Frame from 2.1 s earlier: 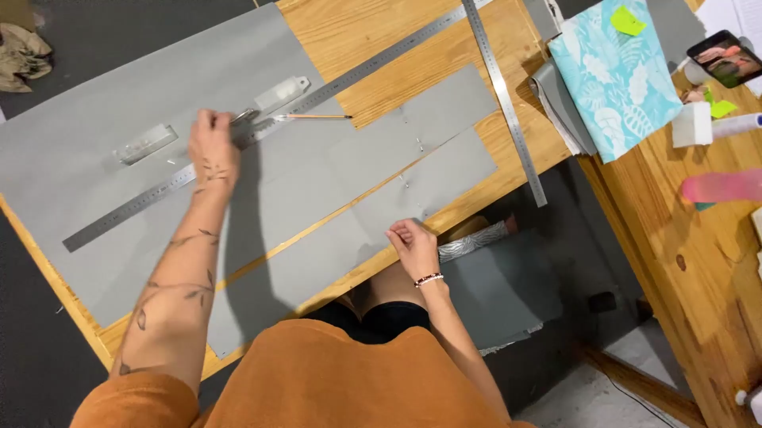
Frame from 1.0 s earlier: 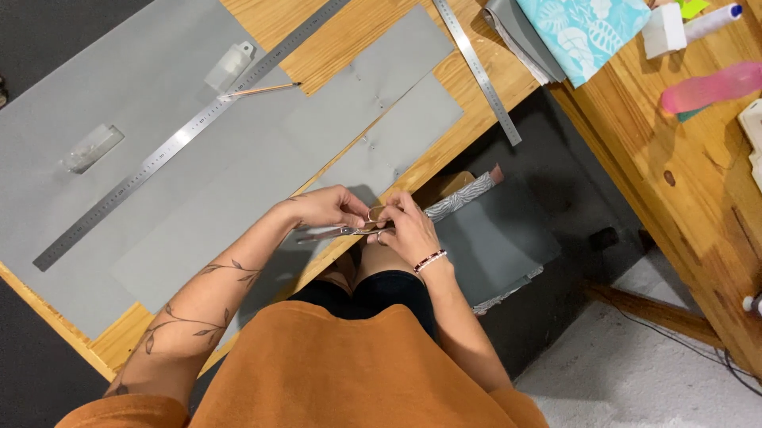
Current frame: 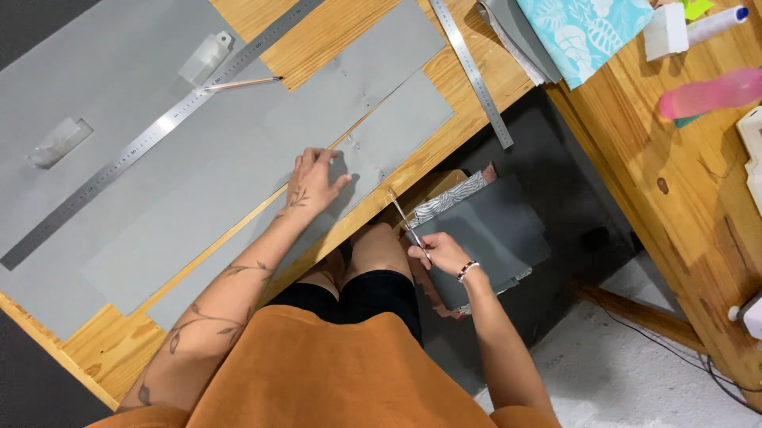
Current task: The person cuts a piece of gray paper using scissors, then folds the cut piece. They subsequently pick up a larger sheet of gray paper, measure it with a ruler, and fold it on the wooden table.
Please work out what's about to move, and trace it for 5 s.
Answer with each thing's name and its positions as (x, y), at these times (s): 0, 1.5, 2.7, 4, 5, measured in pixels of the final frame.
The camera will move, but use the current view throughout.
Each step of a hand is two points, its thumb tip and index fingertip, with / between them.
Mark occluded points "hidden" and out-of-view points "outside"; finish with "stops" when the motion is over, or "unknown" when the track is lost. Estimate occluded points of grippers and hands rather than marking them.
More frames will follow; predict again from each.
metal scissors: (412, 231) (376, 216) (368, 227) (361, 228) (355, 224)
shorter gray paper strip: (312, 214) (265, 215) (253, 230) stops
left hand: (348, 179)/(337, 156) (310, 180)/(308, 168) (298, 198)/(298, 180) (297, 199)/(298, 181) (307, 209)/(308, 193)
right hand: (405, 251)/(425, 261) (379, 270)/(395, 250) (371, 274)/(396, 261) (366, 273)/(394, 265) (356, 265)/(392, 255)

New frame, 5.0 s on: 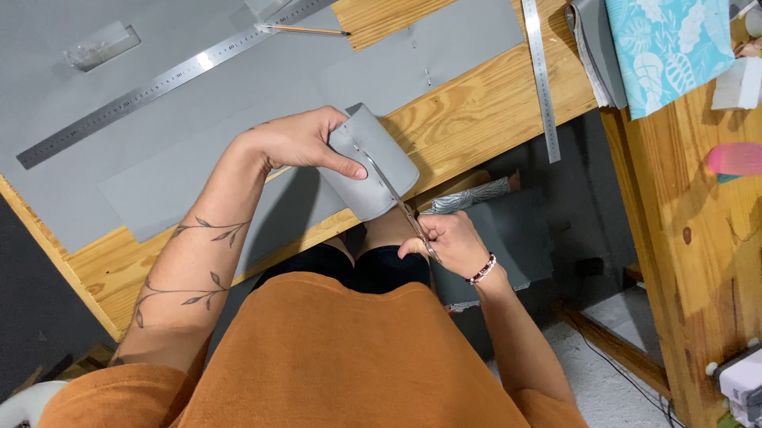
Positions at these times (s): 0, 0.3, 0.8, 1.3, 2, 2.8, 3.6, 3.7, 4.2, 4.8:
metal scissors: (402, 207) (407, 213) (401, 217) (400, 218) (397, 217) (395, 217) (412, 210) (422, 201) (457, 166) (564, 108)
shorter gray paper strip: (312, 196) (309, 196) (309, 202) (309, 202) (309, 202) (308, 204) (303, 196) (300, 196) (289, 207) (289, 207)
gray paper offcut: hidden hidden hidden hidden hidden hidden (395, 138) (408, 108) (370, 128) outside
left hand: (374, 183)/(376, 166) (344, 153)/(367, 104) (343, 180)/(378, 154) (347, 185)/(384, 158) (350, 187)/(387, 157) (349, 192)/(387, 159) (359, 162)/(390, 118) (378, 136)/(395, 82) (335, 132)/(321, 105) (455, 1)/outside
right hand: (395, 248)/(432, 246) (400, 256)/(435, 258) (396, 270)/(422, 257) (391, 263)/(423, 260) (385, 260)/(415, 260) (383, 265)/(415, 266) (395, 249)/(417, 258) (403, 235)/(415, 248) (440, 170)/(426, 199) (535, 108)/(523, 132)

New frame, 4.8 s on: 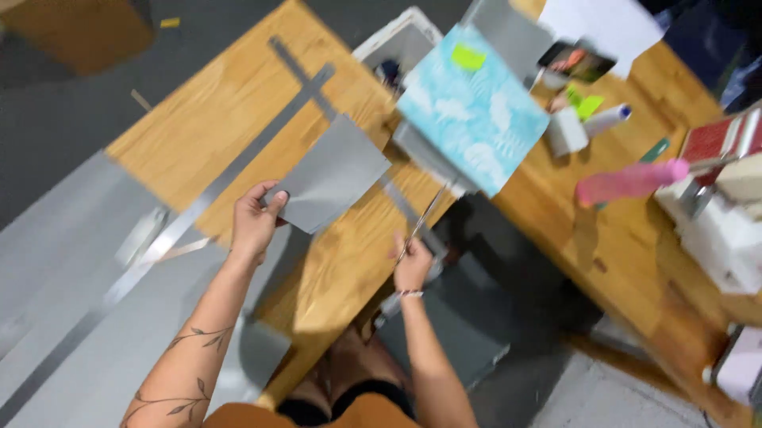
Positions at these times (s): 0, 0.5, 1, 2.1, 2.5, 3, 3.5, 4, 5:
metal scissors: (418, 226) hidden hidden (355, 274) (341, 322) (293, 389) (274, 406) (262, 409) (267, 407)
longer gray paper strip: (260, 291) (260, 291) (260, 291) (224, 306) (170, 368) outside outside outside outside
gray paper offcut: (330, 174) (393, 30) (414, 41) hidden hidden hidden hidden hidden hidden
left hand: (281, 196)/(283, 187) (363, 48)/(357, 45) (381, 74)/(381, 70) (287, 235)/(276, 224) (249, 266)/(252, 239) (174, 379)/(185, 333) (158, 421)/(165, 376) (151, 413)/(168, 367) (157, 416)/(174, 372)

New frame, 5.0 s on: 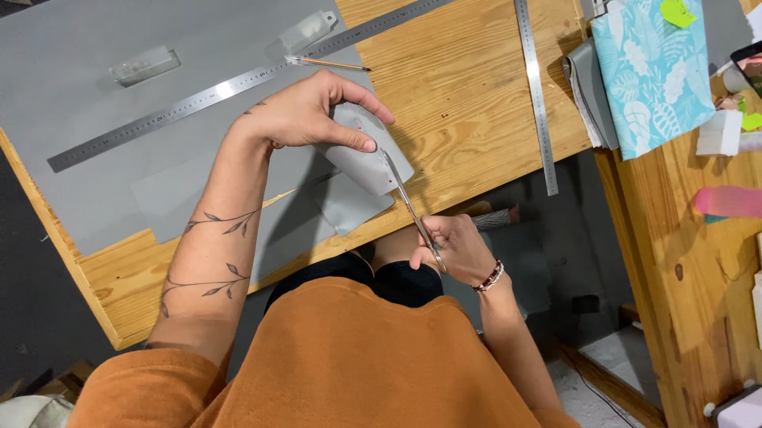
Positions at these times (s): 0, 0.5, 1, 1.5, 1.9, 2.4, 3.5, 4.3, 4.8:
left hand: (375, 150)/(392, 125) (375, 153)/(392, 128) (373, 153)/(391, 129) (373, 153)/(391, 127) (357, 154)/(381, 128) (371, 171)/(394, 147) (353, 153)/(381, 132) (357, 175)/(388, 147) (357, 174)/(387, 144)
right hand: (402, 261)/(437, 251) (402, 259)/(438, 259) (399, 257)/(438, 259) (399, 256)/(443, 256) (404, 259)/(441, 262) (402, 258)/(424, 264) (397, 258)/(429, 266) (393, 259)/(428, 261) (392, 257)/(424, 262)

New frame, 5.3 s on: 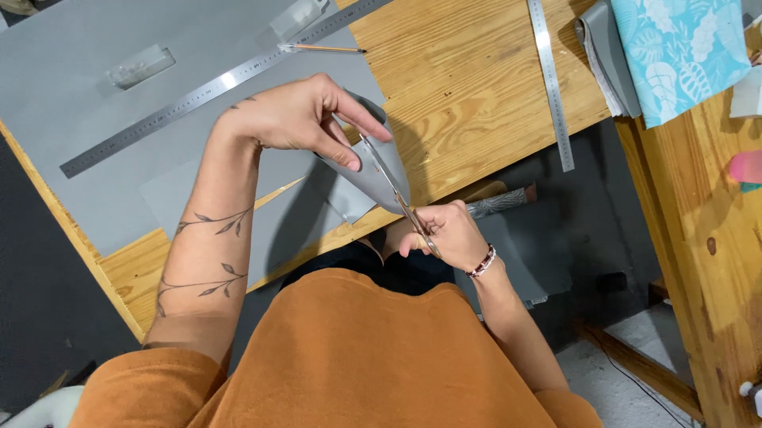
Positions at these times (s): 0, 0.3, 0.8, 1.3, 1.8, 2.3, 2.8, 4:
metal scissors: (404, 203) (404, 204) (403, 202) (405, 204) (404, 201) (460, 185) (523, 141) hidden
longer gray paper strip: (280, 166) (280, 166) (278, 166) (278, 167) (277, 171) (280, 163) (300, 142) (300, 142)
gray paper offcut: hidden hidden hidden hidden hidden (423, 116) (489, 56) outside
left hand: (354, 173)/(385, 142) (352, 174)/(385, 142) (351, 173)/(383, 141) (352, 174)/(384, 142) (355, 179)/(391, 142) (391, 144)/(418, 96) (501, 33)/(493, 19) outside
right hand: (407, 243)/(421, 250) (391, 245)/(421, 251) (391, 243)/(416, 250) (390, 247)/(434, 244) (388, 241)/(429, 244) (429, 221)/(446, 233) (488, 151)/(491, 182) (479, 141)/(481, 146)

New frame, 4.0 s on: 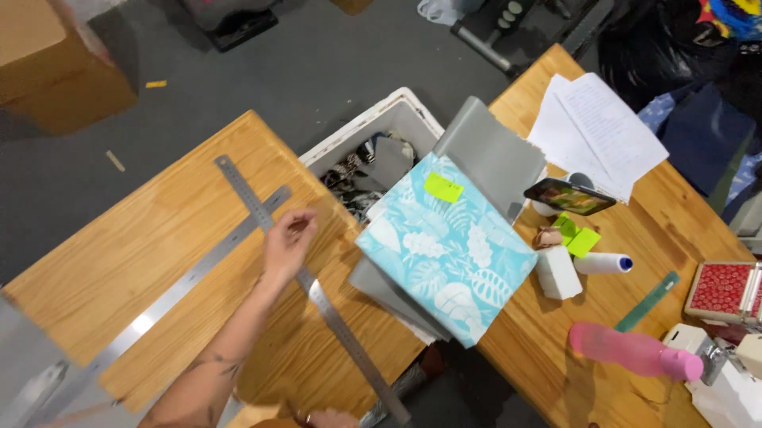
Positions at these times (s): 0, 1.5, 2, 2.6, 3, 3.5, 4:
shorter gray paper strip: hidden outside outside outside outside (153, 425) (149, 427)
left hand: (314, 227)/(312, 212) outside outside outside outside outside outside
right hand: (309, 408)/(313, 415) outside outside (225, 410)/(236, 387) (224, 384)/(231, 373) (221, 379)/(231, 369) (229, 378)/(245, 359)

